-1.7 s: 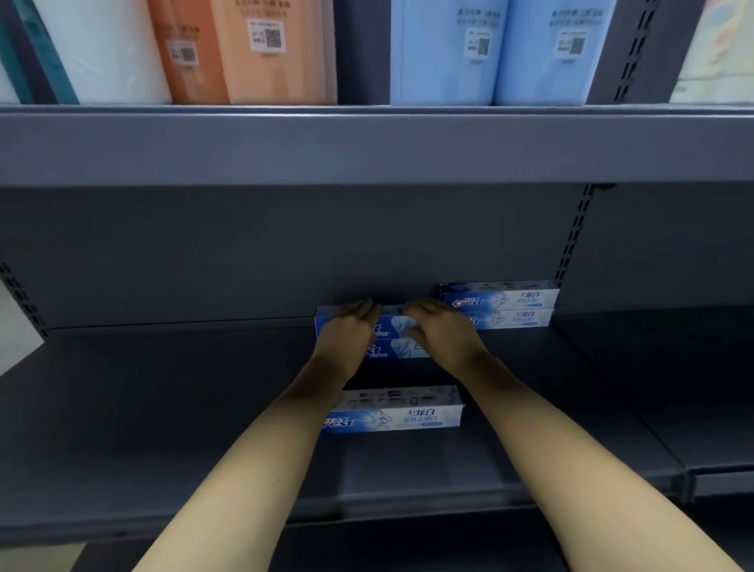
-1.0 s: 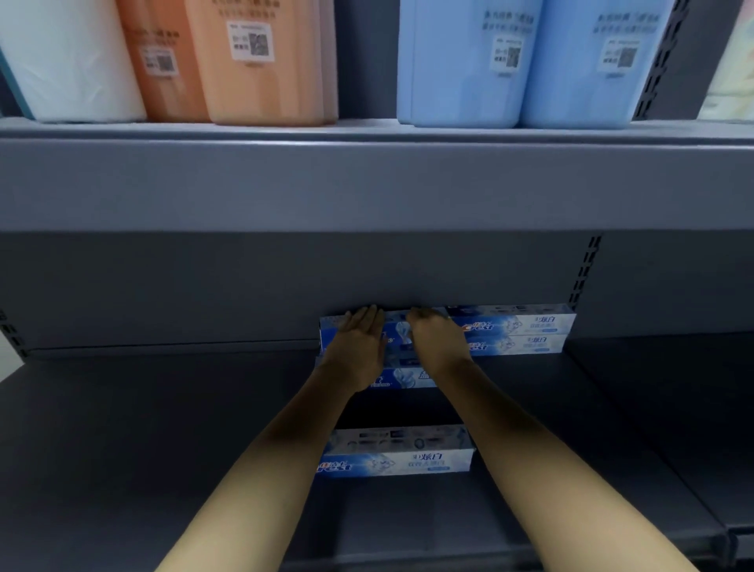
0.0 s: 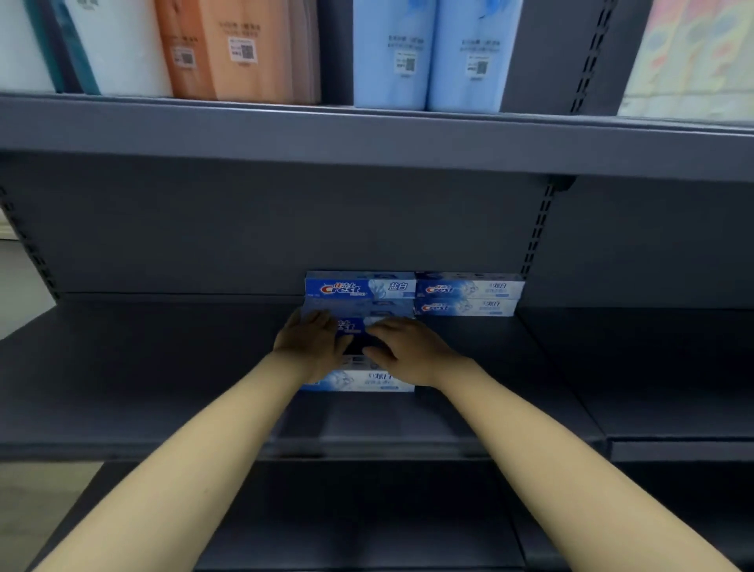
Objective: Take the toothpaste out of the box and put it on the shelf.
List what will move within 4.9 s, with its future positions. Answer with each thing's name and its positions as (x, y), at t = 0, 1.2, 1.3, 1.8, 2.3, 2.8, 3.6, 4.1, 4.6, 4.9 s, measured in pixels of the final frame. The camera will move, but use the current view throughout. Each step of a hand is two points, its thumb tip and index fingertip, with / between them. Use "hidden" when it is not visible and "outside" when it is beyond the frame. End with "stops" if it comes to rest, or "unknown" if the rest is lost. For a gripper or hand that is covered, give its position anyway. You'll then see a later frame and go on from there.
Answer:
blue and white Crest toothpaste box: (356, 376) (465, 354) (465, 350) (470, 337) (471, 325) (468, 313) stops
left hand: (347, 332)/(334, 312) (467, 372)/(445, 334) (471, 369)/(449, 330) (467, 347)/(451, 314) (471, 342)/(451, 306) (462, 330)/(446, 296) (506, 390)/(488, 346) (494, 524)/(481, 460) outside outside
right hand: (364, 347)/(365, 324) (529, 362)/(506, 335) (528, 359)/(508, 334) (501, 343)/(508, 325) (513, 334)/(502, 312) (504, 322)/(496, 301) (508, 364)/(515, 340) (530, 482)/(545, 444) outside outside

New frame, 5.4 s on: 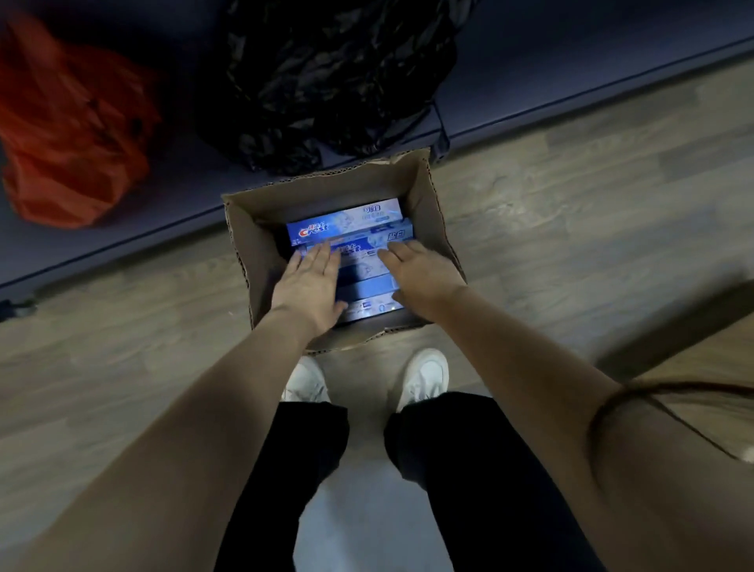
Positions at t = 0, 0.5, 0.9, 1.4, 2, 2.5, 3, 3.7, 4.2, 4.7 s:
blue and white Crest toothpaste box: (363, 308) (361, 306) (356, 300) (359, 300) (337, 290) hidden hidden hidden hidden hidden
blue and white Crest toothpaste box: (363, 268) (363, 268) (364, 266) (365, 266) (348, 249) outside hidden hidden hidden hidden
left hand: (345, 294)/(334, 239) (353, 312)/(360, 255) (354, 302)/(367, 254) (356, 308)/(358, 273) (338, 297)/(342, 254) unknown
right hand: (395, 284)/(380, 236) (385, 249)/(378, 233) (381, 249)/(378, 239) (383, 267)/(379, 237) (391, 243)/(383, 214) outside unknown

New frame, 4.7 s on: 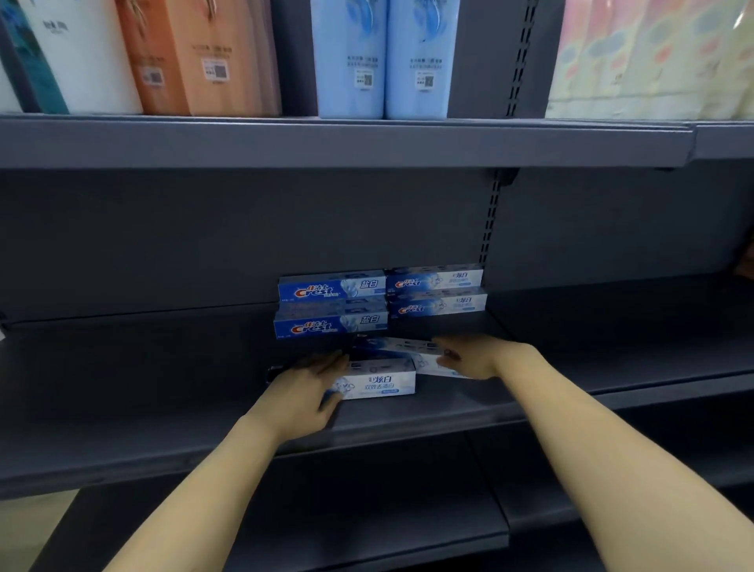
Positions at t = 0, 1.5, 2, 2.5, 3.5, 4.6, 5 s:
blue and white Crest toothpaste box: (344, 379) (407, 375) (410, 368) (416, 369) (448, 346) (445, 323) (448, 320)
blue and white Crest toothpaste box: (412, 355) (428, 349) (417, 345) (421, 345) (449, 325) (441, 306) (444, 307)
left hand: (347, 387)/(352, 345) (414, 371)/(411, 339) (442, 368)/(440, 331) (411, 369)/(407, 329) (442, 343)/(437, 311) (438, 324)/(422, 293) (435, 375)/(422, 341)
right hand: (436, 357)/(432, 334) (429, 367)/(427, 345) (447, 366)/(430, 338) (453, 370)/(438, 339) (477, 341)/(461, 314) (455, 320)/(450, 296) (459, 371)/(467, 363)

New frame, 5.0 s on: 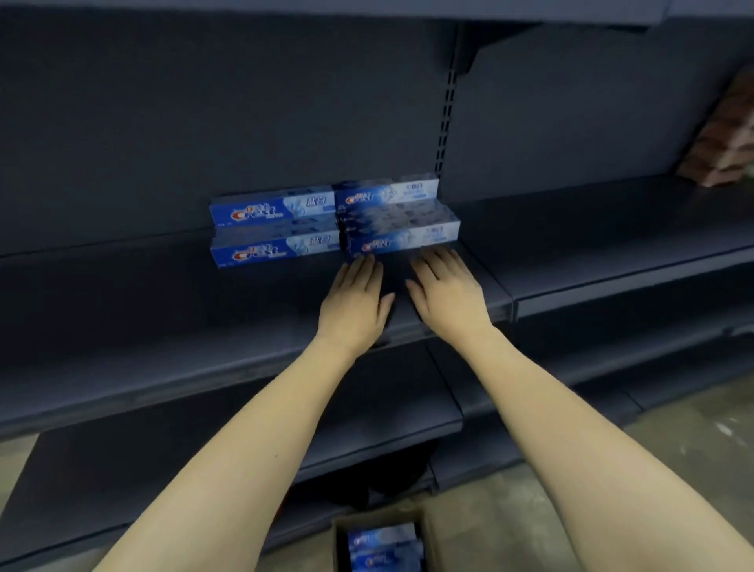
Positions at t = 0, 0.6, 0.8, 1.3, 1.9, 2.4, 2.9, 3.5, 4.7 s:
dark blue Crest toothpaste box: hidden hidden hidden hidden outside outside outside outside (313, 343)
blue and white Crest toothpaste box: (382, 537) (382, 537) (382, 537) (382, 537) (381, 536) (381, 538) (385, 543) (397, 544) (426, 297)
left hand: (390, 290)/(375, 256) (424, 476)/(410, 445) (416, 527)/(400, 505) outside/(379, 536) outside/(372, 571) outside outside outside (250, 416)/(268, 356)
right hand: (413, 284)/(422, 275) (445, 463)/(448, 430) (438, 527)/(439, 488) (419, 564)/(415, 529) (395, 545)/(388, 522) (394, 544)/(390, 547) (399, 555)/(395, 559) outside/(414, 544) (472, 317)/(456, 265)

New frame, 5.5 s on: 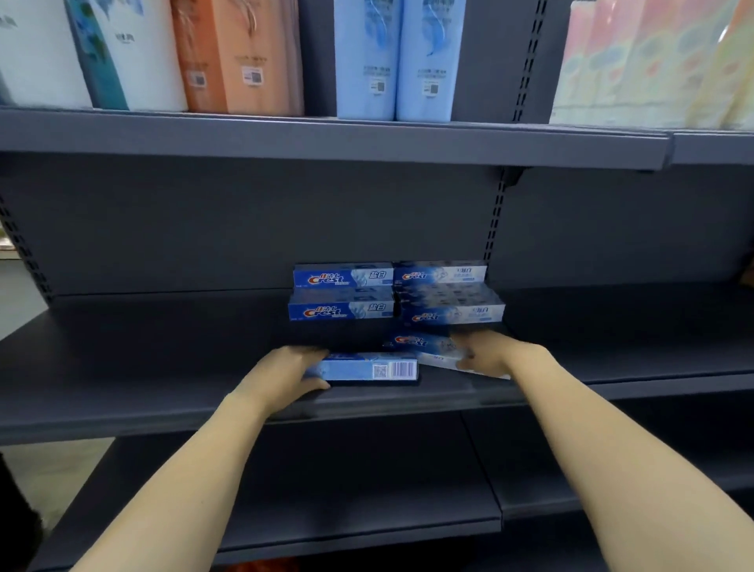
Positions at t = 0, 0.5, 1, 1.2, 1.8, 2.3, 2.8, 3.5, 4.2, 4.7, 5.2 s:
dark blue Crest toothpaste box: (356, 368) (355, 363) (359, 358) (354, 355) (354, 355) (354, 355) (354, 355) (354, 355) (359, 358) (335, 316) (341, 295)
blue and white Crest toothpaste box: (448, 353) (448, 352) (450, 349) (451, 335) (452, 291) (445, 288) (442, 278) stops
left hand: (331, 378)/(331, 342) (344, 368)/(338, 335) (360, 345)/(344, 321) (399, 327)/(386, 300) (433, 300)/(437, 269) (426, 314)/(420, 288) (429, 285)/(423, 264) (367, 315)/(361, 284) (357, 363)/(347, 352) (322, 351)/(321, 319) (325, 328)/(332, 304)
right hand: (458, 360)/(450, 330) (459, 318)/(466, 315) (453, 353)/(480, 347) (460, 344)/(481, 335) (469, 295)/(466, 277) (471, 286)/(461, 279) (467, 281)/(456, 267) (404, 294)/(402, 274) (364, 358)/(379, 347) (354, 316)/(352, 298) (359, 294)/(355, 277)

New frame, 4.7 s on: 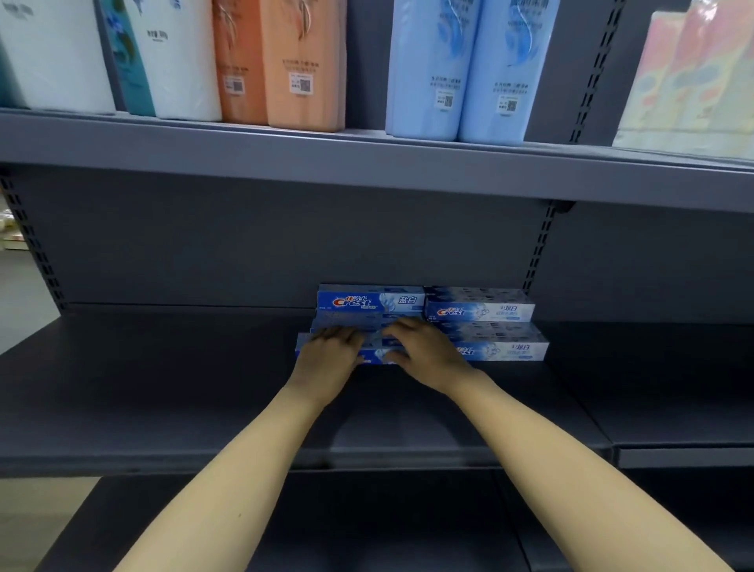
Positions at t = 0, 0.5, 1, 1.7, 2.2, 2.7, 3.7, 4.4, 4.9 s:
dark blue Crest toothpaste box: (363, 348) (369, 323) (370, 313) (371, 304) (368, 305) (368, 305) hidden hidden hidden
left hand: (346, 386)/(347, 350) (349, 357)/(358, 331) (356, 337)/(361, 314) (372, 310)/(367, 285) (415, 364)/(405, 332) (516, 552)/(492, 515) outside outside outside
right hand: (384, 350)/(382, 328) (388, 323)/(384, 304) (393, 347)/(389, 312) (394, 315)/(390, 280) (425, 364)/(430, 348) (524, 528)/(527, 496) outside outside outside

